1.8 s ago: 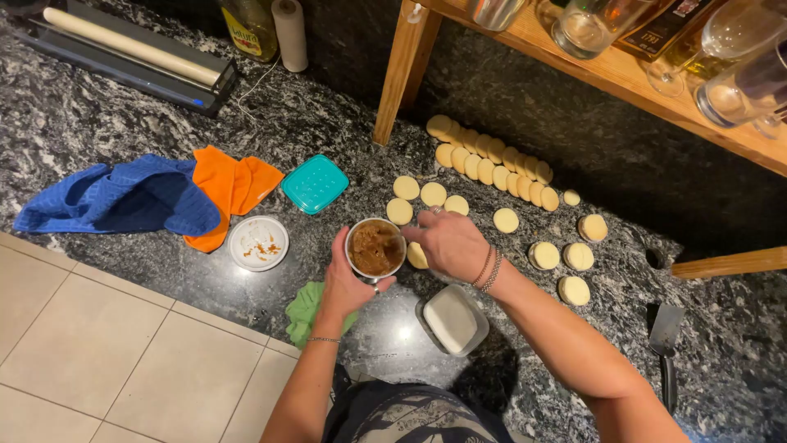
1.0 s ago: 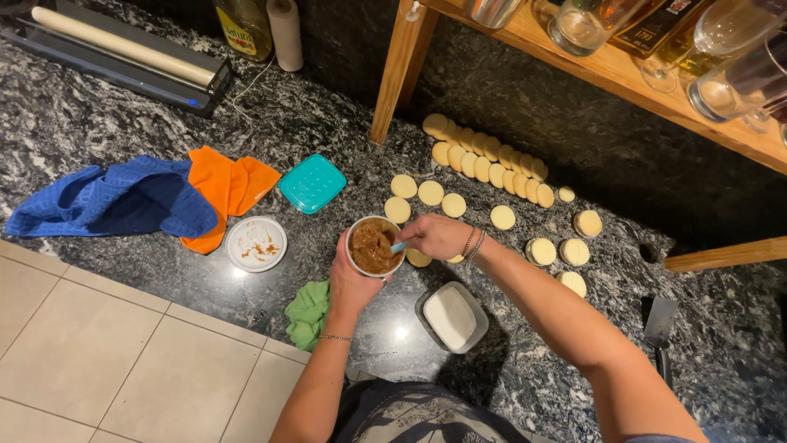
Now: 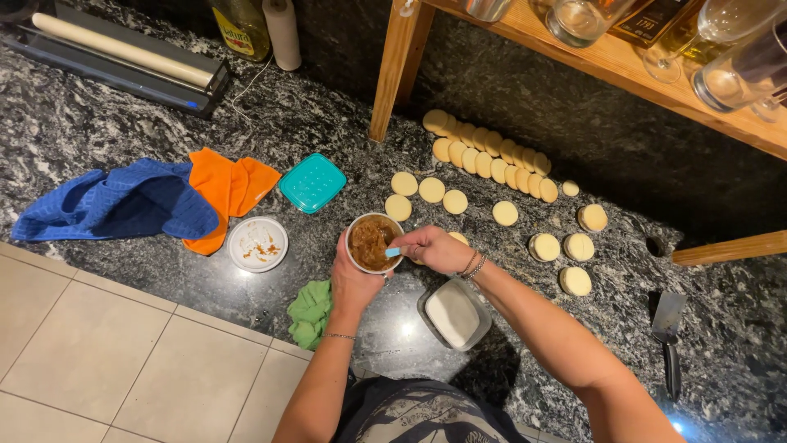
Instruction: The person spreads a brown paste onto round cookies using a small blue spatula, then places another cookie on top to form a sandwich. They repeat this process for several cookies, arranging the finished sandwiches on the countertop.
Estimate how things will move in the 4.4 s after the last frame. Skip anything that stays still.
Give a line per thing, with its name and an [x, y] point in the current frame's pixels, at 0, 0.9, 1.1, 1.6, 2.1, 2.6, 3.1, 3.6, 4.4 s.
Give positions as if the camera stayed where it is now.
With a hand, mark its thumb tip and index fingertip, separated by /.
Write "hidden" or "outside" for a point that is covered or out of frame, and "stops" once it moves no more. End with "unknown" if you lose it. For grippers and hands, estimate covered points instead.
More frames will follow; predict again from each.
small blue spatula: [392, 252] [464, 243] [468, 243] [472, 252] [465, 275] [478, 296] [511, 299] [475, 291] [505, 287]
round cookie: [419, 253] [419, 253] [419, 253] [436, 266] [447, 289] [444, 302] [428, 281] [431, 269] [420, 272]
white cup of brown paste: [375, 244] [362, 227] stops
left hand: [390, 263]/[348, 229] [407, 293]/[389, 268] [427, 272]/[404, 236] [445, 288]/[432, 249] [450, 315]/[450, 261] [441, 336]/[448, 272] [440, 313]/[426, 254] [449, 298]/[422, 246] [442, 306]/[406, 246]
right hand: [407, 247]/[389, 248] [479, 251]/[468, 241] [482, 250]/[472, 240] [488, 261]/[476, 248] [500, 290]/[482, 279] [536, 326]/[502, 297] [558, 312]/[531, 301] [522, 325]/[497, 296] [532, 290]/[514, 295]

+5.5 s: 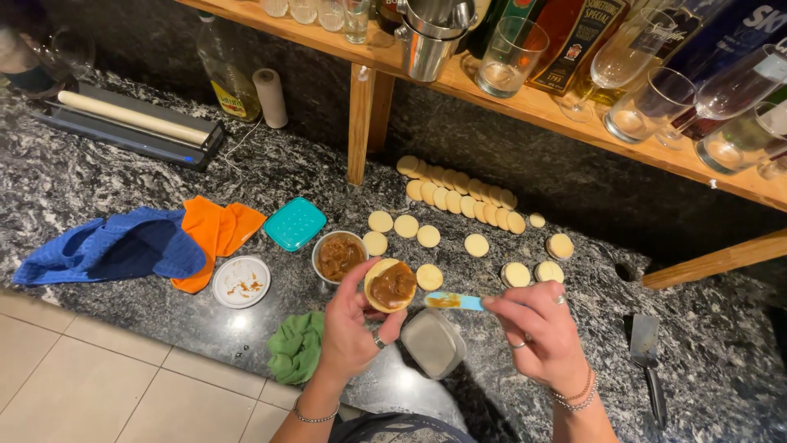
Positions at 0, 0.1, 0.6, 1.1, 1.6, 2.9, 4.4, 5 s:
small blue spatula: [462, 302] [467, 302] [437, 295] [440, 287] [352, 261] [367, 302] [380, 309] [386, 307]
round cookie: [390, 285] [395, 293] [411, 316] [388, 339] [348, 319] [351, 329] [355, 299] [324, 289]
left hand: [405, 314]/[379, 262] [407, 324]/[388, 266] [414, 352]/[410, 286] [386, 370]/[391, 313] [351, 344]/[345, 300] [349, 361]/[352, 303] [368, 326]/[340, 285] [343, 307]/[311, 282]
right hand: [511, 325]/[488, 301] [510, 316]/[493, 300] [488, 296]/[455, 290] [478, 285]/[457, 282] [368, 256]/[365, 265] [389, 298]/[376, 296] [424, 328]/[403, 310] [424, 315]/[409, 308]

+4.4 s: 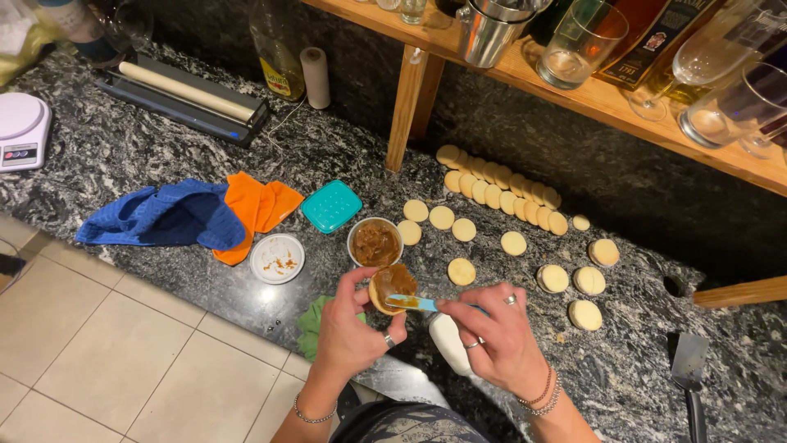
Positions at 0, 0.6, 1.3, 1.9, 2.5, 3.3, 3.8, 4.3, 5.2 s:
small blue spatula: [421, 304] [424, 301] [404, 244] stops
round cookie: [392, 289] [361, 276] [358, 295] [398, 294] [411, 300] [417, 289] [433, 286] [445, 284] [462, 277]
round cookie: [461, 271] [461, 271] [460, 268] [435, 266] [431, 287] [436, 286] [446, 285] [455, 285] [470, 277]
left hand: [403, 318]/[378, 274] [378, 295]/[348, 267] [366, 318]/[347, 282] [407, 322]/[390, 277] [416, 328]/[403, 280] [424, 321]/[410, 270] [435, 350]/[422, 278] [436, 365]/[431, 278] [453, 361]/[450, 270]
right hand: [464, 328]/[442, 307] [463, 313]/[447, 305] [449, 272]/[464, 235] [450, 278]/[453, 274] [451, 292]/[435, 266] [444, 307]/[445, 272] [459, 312]/[456, 269] [485, 327]/[462, 268] [488, 311]/[474, 260]

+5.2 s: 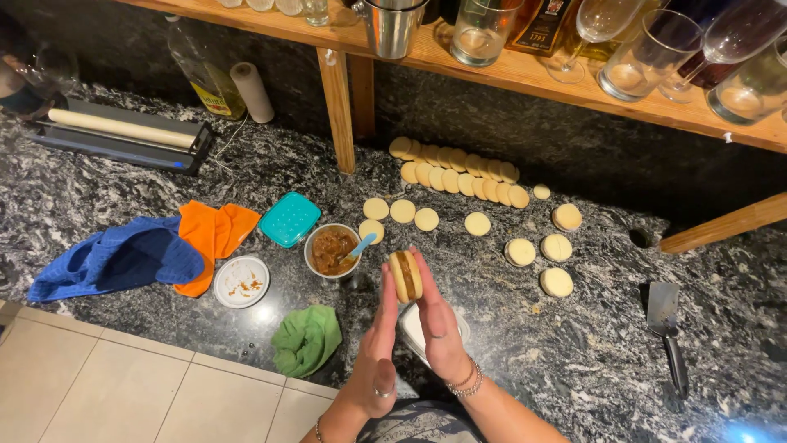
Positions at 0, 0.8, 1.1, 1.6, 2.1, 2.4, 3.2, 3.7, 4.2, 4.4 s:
round cookie: [400, 277] [454, 314] [443, 314] [425, 324] [428, 329] [429, 331] [420, 316] [423, 324] [426, 331] [419, 325]
round cookie: [413, 274] [460, 307] [449, 307] [431, 317] [435, 323] [437, 325] [426, 311] [429, 318] [432, 326] [424, 321]
clear tub of white coconut: [432, 332] [427, 317] [432, 326] [428, 327] [428, 326] [429, 326] [423, 325] stops
left hand: [384, 365]/[388, 272] [433, 354]/[405, 291] [427, 365]/[414, 295] [431, 367]/[411, 296] [429, 367]/[408, 296] [429, 366]/[410, 298] [426, 360]/[402, 296] stops
right hand: [432, 305]/[417, 257] [443, 317]/[454, 297] [432, 318]/[442, 295] [422, 333]/[427, 295] [425, 339]/[430, 300] [428, 344]/[432, 300] [417, 328]/[425, 290] [419, 329]/[425, 293] [429, 345]/[428, 302] [422, 339]/[424, 296]

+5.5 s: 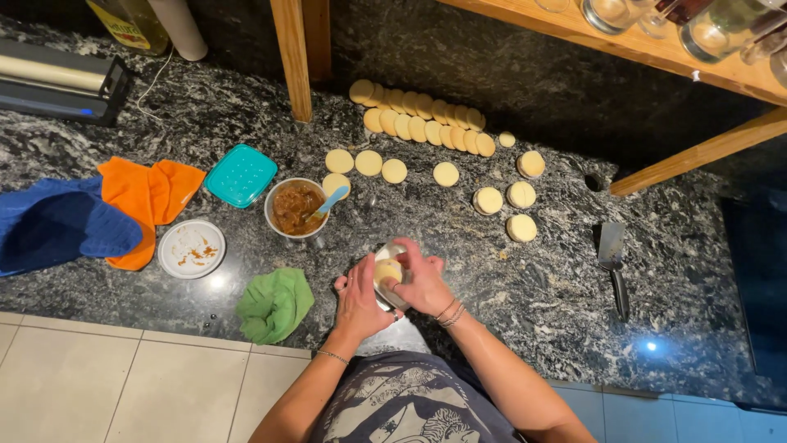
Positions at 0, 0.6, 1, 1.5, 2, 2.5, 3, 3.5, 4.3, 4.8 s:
small blue spatula: [331, 202] [331, 202] [331, 202] [331, 202] [331, 202] [331, 202] [331, 202] [331, 202] [330, 217] [300, 202]
round cookie: [387, 273] [391, 278] [475, 235] [484, 240] stops
round cookie: [392, 268] [397, 274] [475, 238] [483, 243] stops
round cookie: [362, 91] [362, 91] [362, 91] [362, 91] [362, 91] [362, 91] [367, 95] [413, 146] [358, 282] [339, 288]
round cookie: [375, 96] [375, 96] [375, 96] [375, 96] [375, 96] [375, 96] [380, 99] [417, 149] [414, 213] [414, 213]
left hand: [398, 310]/[372, 255] [397, 312]/[368, 253] [414, 315]/[370, 246] [395, 248]/[389, 218] [390, 160]/[386, 134] [382, 105]/[363, 93] [389, 93]/[360, 87] [418, 150]/[417, 151] [375, 295]/[355, 273] [332, 243]/[259, 201]
right hand: [384, 284]/[391, 241] [398, 292]/[398, 251] [479, 237]/[495, 224] [435, 207]/[450, 217] [429, 215]/[434, 228] [473, 218]/[472, 210] [487, 230]/[485, 222] [490, 235]/[490, 225] [352, 208]/[348, 212] [326, 187]/[318, 185]

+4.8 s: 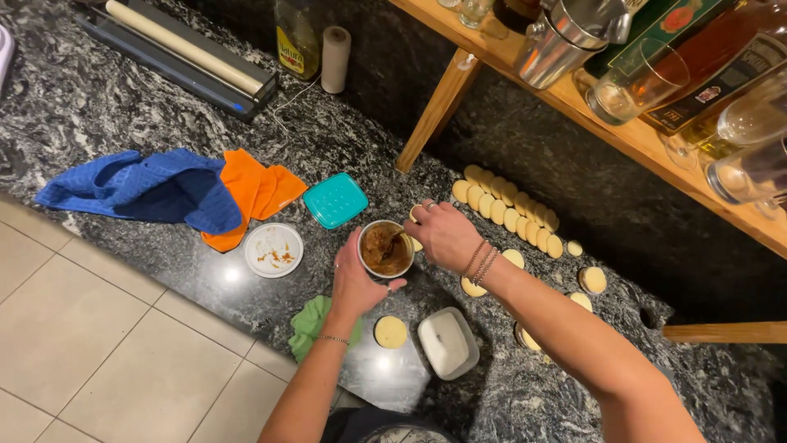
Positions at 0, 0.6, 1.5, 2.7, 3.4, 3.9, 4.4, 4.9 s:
small blue spatula: [395, 240] [411, 251] [430, 253] [451, 335] [472, 333] [403, 253] [394, 262] [399, 260]
round cookie: [390, 332] [390, 332] [390, 332] [426, 338] [420, 337] [383, 313] [386, 302] [381, 300]
left hand: [408, 287]/[359, 227] [397, 280]/[363, 229] [377, 336]/[363, 295] [438, 366]/[423, 310] [428, 365]/[414, 311] [382, 338]/[382, 298] [388, 329]/[386, 284] [386, 328]/[381, 283]
right hand: [421, 235]/[414, 231] [419, 250]/[423, 252] [446, 257]/[436, 247] [487, 353]/[465, 335] [519, 367]/[491, 333] [430, 264]/[413, 252] [407, 263]/[396, 258] [417, 265]/[406, 258]

